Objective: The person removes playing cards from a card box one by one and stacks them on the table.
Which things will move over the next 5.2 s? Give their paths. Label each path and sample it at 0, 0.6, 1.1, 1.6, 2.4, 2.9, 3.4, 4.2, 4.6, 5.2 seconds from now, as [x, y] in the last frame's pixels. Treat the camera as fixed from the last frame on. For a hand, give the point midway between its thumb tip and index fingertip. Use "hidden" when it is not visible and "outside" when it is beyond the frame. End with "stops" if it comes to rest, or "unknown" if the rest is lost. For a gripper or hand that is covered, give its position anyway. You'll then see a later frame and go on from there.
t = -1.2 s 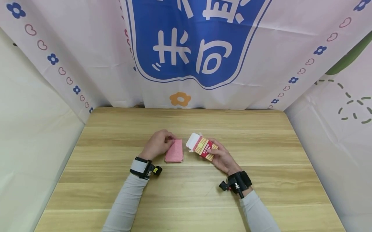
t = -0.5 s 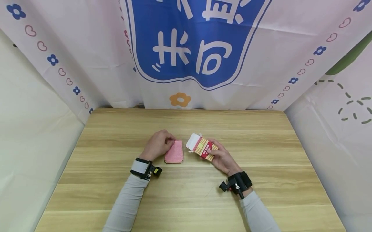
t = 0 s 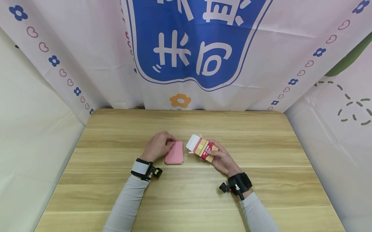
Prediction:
pink-backed playing card: hidden hidden hidden hidden [192, 141] [181, 135] [175, 138] [174, 149] [175, 151] [175, 152]
left hand: [170, 142] [178, 137] [187, 141] [190, 146] [181, 136] [169, 128] [165, 128] [168, 138] [170, 140] [171, 141]

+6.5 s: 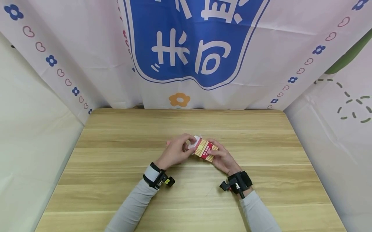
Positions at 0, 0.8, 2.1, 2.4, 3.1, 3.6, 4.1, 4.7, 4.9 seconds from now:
pink-backed playing card: hidden [194, 143] [172, 142] [172, 150] [173, 151] [174, 151] [176, 157] stops
left hand: [190, 145] [185, 144] [165, 133] [168, 140] [169, 142] [169, 142] [170, 135] [188, 143] [189, 144]

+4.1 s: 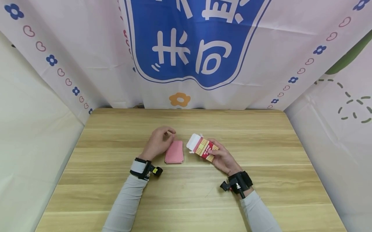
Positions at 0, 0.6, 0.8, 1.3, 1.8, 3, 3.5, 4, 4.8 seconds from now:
pink-backed playing card: hidden hidden hidden hidden [194, 143] [174, 150] [174, 152] [175, 157] [175, 157]
left hand: [171, 135] [188, 143] [190, 144] [190, 145] [183, 139] [170, 140] [170, 142] [170, 142] [182, 137]

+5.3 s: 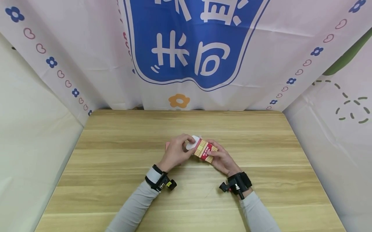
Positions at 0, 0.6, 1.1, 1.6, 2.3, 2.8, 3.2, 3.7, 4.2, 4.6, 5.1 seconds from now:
pink-backed playing card: hidden hidden [194, 144] [184, 138] [174, 143] [172, 151] [173, 152] [173, 153] [174, 157] stops
left hand: [190, 146] [189, 146] [185, 144] [172, 134] [166, 134] [168, 140] [169, 142] [169, 143] [171, 140] [178, 137] [190, 146]

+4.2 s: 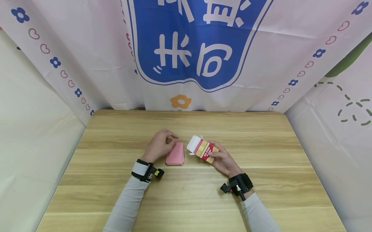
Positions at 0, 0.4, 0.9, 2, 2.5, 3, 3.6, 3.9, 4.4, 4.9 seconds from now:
pink-backed playing card: hidden hidden hidden [194, 143] [184, 138] [175, 144] [175, 149] [174, 148] [174, 147] [174, 151]
left hand: [172, 140] [179, 138] [191, 146] [184, 141] [172, 132] [168, 134] [169, 139] stops

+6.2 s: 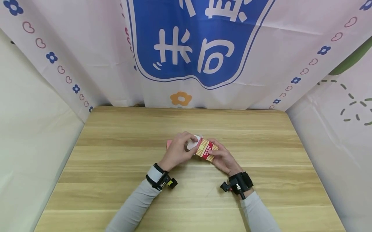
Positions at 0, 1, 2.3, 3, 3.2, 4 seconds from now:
pink-backed playing card: hidden [195, 142] [173, 143] [175, 150] [175, 151] [177, 159]
left hand: [192, 144] [184, 141] [167, 134] [171, 140] [172, 141] [190, 137]

